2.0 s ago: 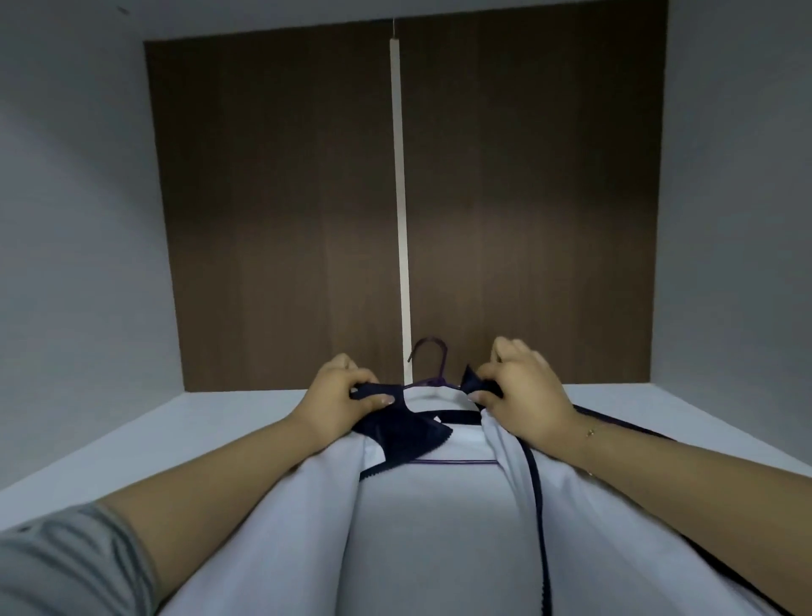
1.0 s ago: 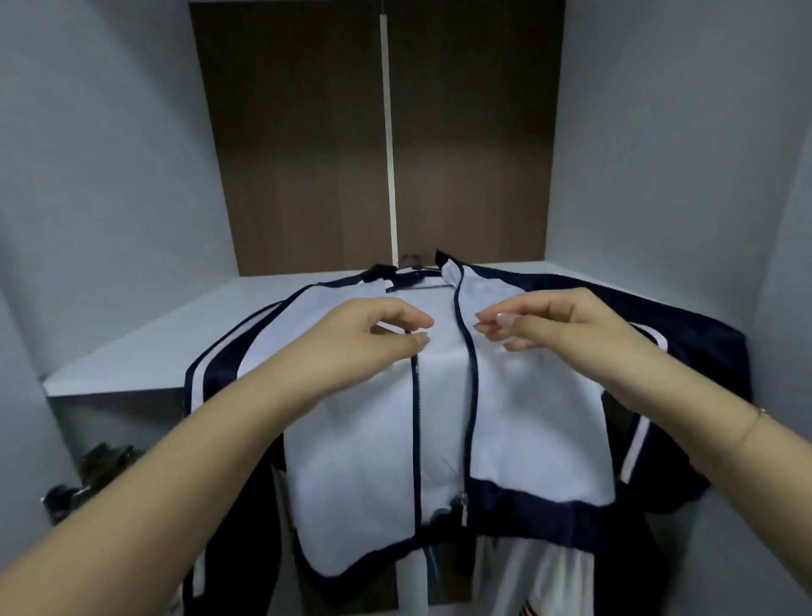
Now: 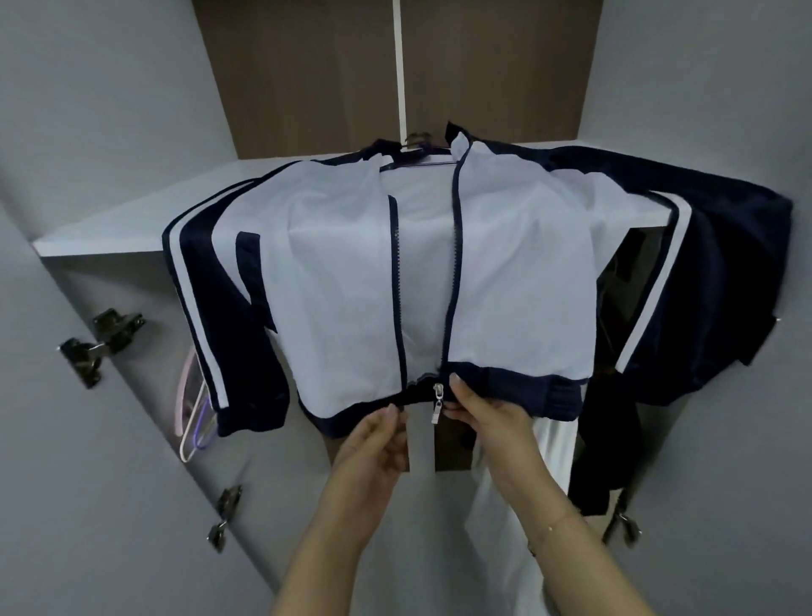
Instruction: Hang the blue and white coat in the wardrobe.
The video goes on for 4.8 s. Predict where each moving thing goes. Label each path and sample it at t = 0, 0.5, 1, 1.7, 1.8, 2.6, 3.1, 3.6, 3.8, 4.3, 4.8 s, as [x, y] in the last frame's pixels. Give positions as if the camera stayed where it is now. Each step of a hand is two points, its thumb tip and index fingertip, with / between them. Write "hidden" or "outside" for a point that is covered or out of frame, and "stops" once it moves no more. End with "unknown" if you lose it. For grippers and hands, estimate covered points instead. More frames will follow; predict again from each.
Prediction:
navy and white jacket: [425, 273] [423, 281] [421, 301] [428, 303] [429, 304] [433, 305] [435, 309] [416, 320] [412, 317] [429, 328] [442, 314]
left hand: [395, 409]/[406, 408] [400, 411]/[406, 399] [417, 487]/[423, 487] [430, 468]/[426, 443] [429, 466]/[424, 441] [442, 498]/[444, 475] [434, 510]/[437, 497] [397, 526]/[404, 550] [404, 450]/[399, 460] [428, 375]/[412, 398] [420, 199]/[423, 203]
right hand: [448, 379]/[445, 387] [464, 441]/[461, 440] [462, 489]/[455, 474] [467, 494]/[463, 474] [468, 494]/[466, 473] [466, 495]/[457, 497] [449, 500]/[440, 531] [440, 298]/[428, 320] [426, 307]/[417, 333] [443, 170]/[428, 183] [437, 156]/[433, 165]

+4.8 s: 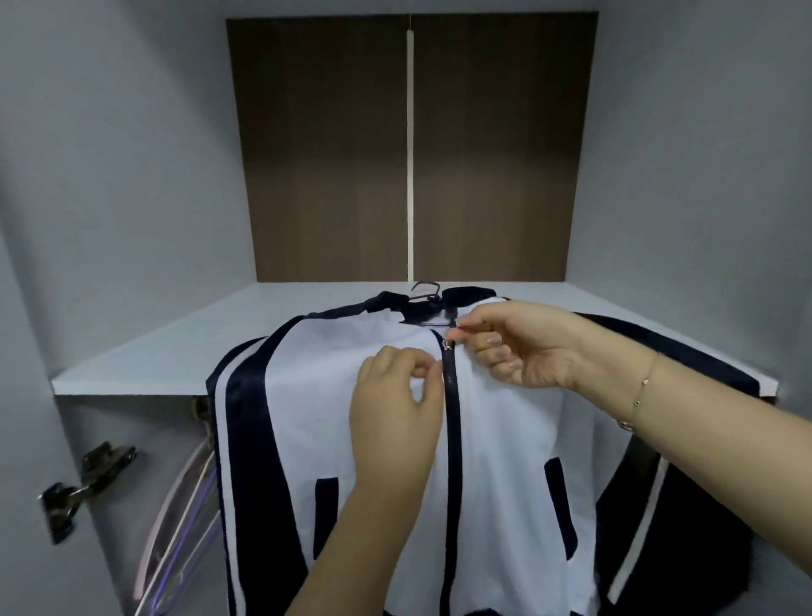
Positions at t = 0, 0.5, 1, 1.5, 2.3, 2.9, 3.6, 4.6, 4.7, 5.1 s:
navy and white jacket: [450, 464] [448, 420] [442, 397] [439, 414] [429, 464] outside outside outside outside outside
dark purple hanger: [429, 298] [432, 298] [436, 298] [440, 298] [460, 261] [576, 557] [534, 426] stops
left hand: [437, 363]/[440, 368] [440, 358]/[447, 374] [440, 364]/[454, 380] [402, 285]/[401, 287] [354, 326]/[321, 351] [380, 588]/[391, 597] [461, 524]/[451, 484] [504, 585]/[513, 564] outside outside
right hand: [452, 325]/[449, 336] [438, 255]/[429, 254] [455, 224]/[442, 214] [458, 298]/[481, 302] [503, 320]/[512, 339] outside [511, 494]/[507, 499] outside outside outside

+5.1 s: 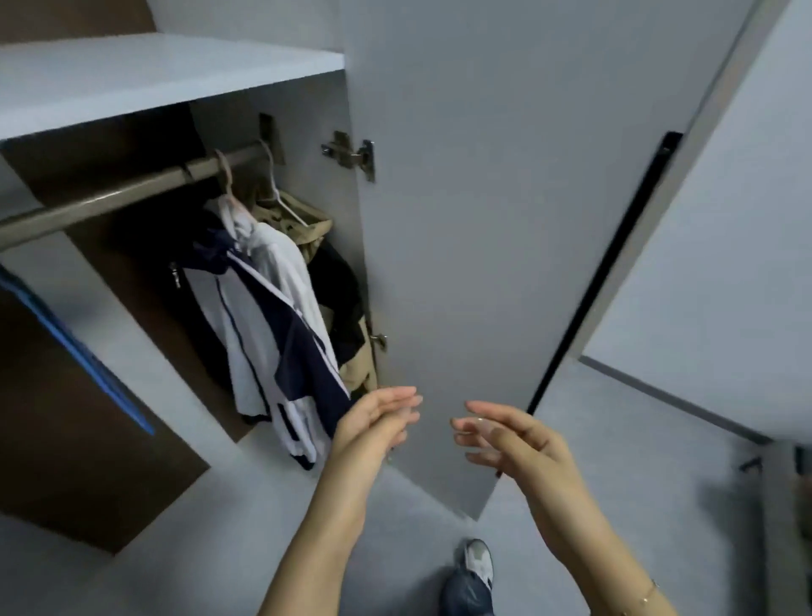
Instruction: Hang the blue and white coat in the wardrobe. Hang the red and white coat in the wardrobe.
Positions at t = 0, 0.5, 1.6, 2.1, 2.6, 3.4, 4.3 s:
left hand: [402, 408]/[413, 392] outside unknown
right hand: [475, 426]/[460, 410] outside unknown

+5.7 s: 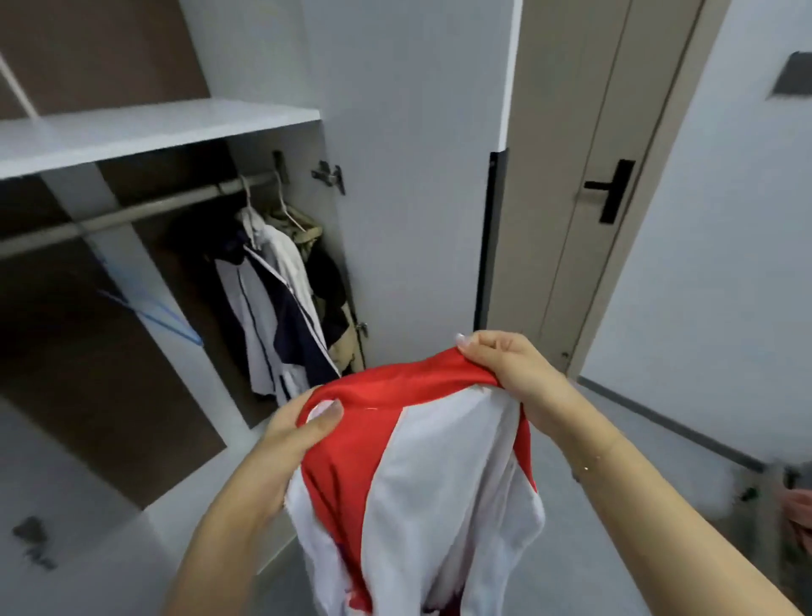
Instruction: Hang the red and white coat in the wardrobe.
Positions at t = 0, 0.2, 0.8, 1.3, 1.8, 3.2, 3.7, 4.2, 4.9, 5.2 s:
red and white jacket: [412, 483] [331, 439] [224, 344] [170, 333] [159, 397] [291, 413] [235, 403] [215, 428] [240, 367] [200, 368]
blue hanger: [142, 302] [142, 302] [142, 302] [139, 309] [123, 308] [272, 347] [184, 293] [154, 401] [177, 317] [145, 307]
left hand: [351, 396]/[352, 386] [261, 362]/[273, 362] [147, 295]/[163, 309] [89, 325]/[116, 340] [58, 374]/[81, 384] [236, 325]/[240, 335] [129, 289]/[148, 296] [102, 407]/[113, 397] [124, 310]/[126, 327] [81, 291]/[85, 309]
right hand: [447, 336]/[466, 365] [355, 329]/[368, 349] [226, 317]/[220, 325] [90, 272]/[96, 272] [154, 296]/[180, 300] [271, 312]/[270, 315] [303, 394]/[298, 397] [271, 308]/[261, 302] [253, 308]/[238, 306] [217, 275]/[188, 254]

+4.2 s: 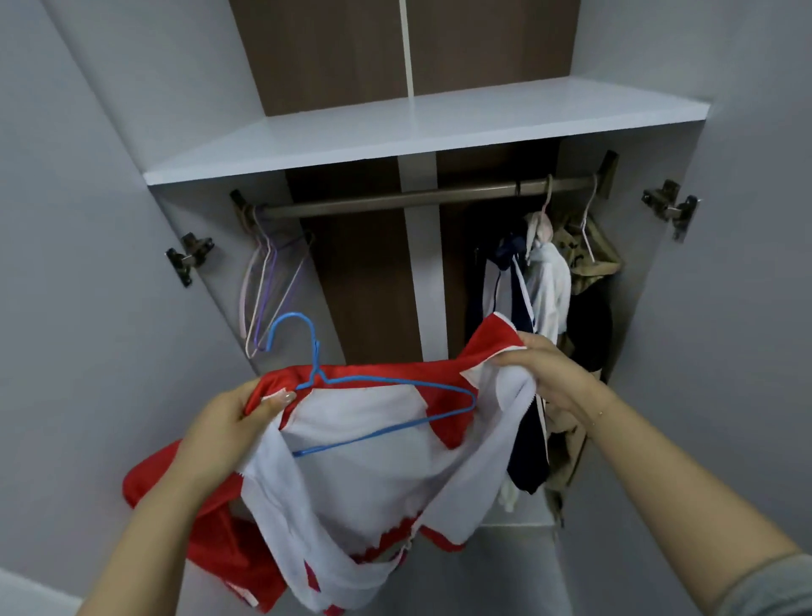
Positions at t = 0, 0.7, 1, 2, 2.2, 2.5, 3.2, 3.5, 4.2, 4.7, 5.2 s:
red and white jacket: [355, 470] [396, 441] [365, 413] [347, 210] [378, 76] [428, 14] [443, 140] [450, 147] [415, 162] [430, 173] [454, 181]
blue hanger: [336, 400] [378, 341] [359, 320] [361, 116] outside outside [435, 92] stops
left hand: [292, 393]/[300, 391] [330, 325]/[333, 335] [314, 290]/[313, 306] [304, 77]/[323, 81] outside outside [418, 81]/[413, 88] [417, 89]/[409, 96] [416, 130]/[432, 124] [464, 256]/[473, 245] [489, 234]/[484, 253]
right hand: [485, 360]/[478, 348] [445, 376]/[430, 366] [430, 318]/[414, 284] [411, 89]/[424, 81] outside outside [458, 74]/[466, 77] [454, 87]/[461, 90] [472, 135]/[458, 127] [514, 281]/[500, 279] [505, 259]/[499, 255]

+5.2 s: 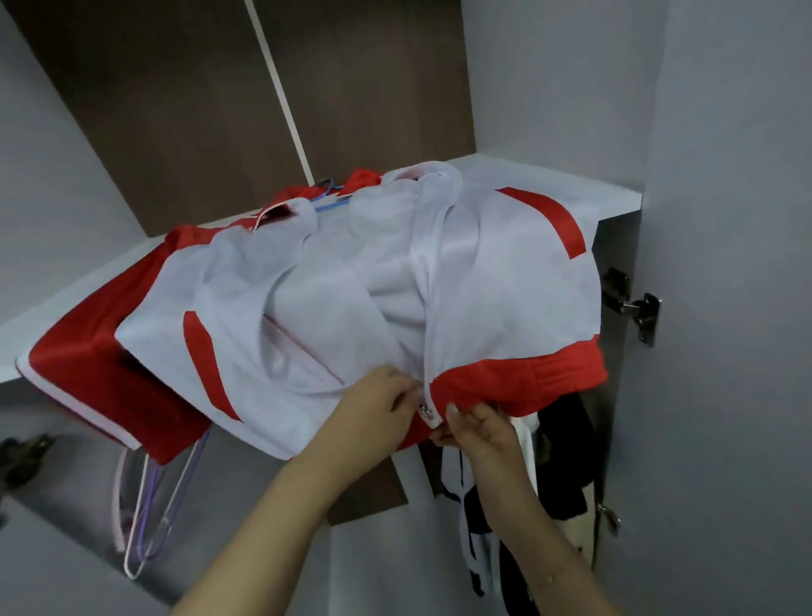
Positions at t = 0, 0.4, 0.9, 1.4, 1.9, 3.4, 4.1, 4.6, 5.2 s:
red and white jacket: [362, 311] [363, 322] [360, 343] [356, 348] [353, 355] [336, 371] [332, 387] [324, 390] [278, 523]
blue hanger: [330, 198] [330, 198] [330, 198] [330, 198] [330, 198] [338, 200] [331, 205] [347, 225] [365, 322]
left hand: [417, 381]/[417, 404] [432, 414]/[437, 426] [418, 411]/[423, 419] [400, 344]/[404, 346] [396, 321]/[400, 333] [291, 217]/[300, 220] [259, 208]/[266, 210] [242, 253]/[210, 247] [169, 385]/[196, 384]
right hand: [446, 405]/[437, 400] [462, 429]/[450, 428] [444, 459]/[435, 454] [435, 465]/[490, 508] [431, 408]/[456, 445] [369, 404]/[390, 420] [355, 381]/[371, 391] [311, 230]/[330, 247] [321, 401]/[324, 329]

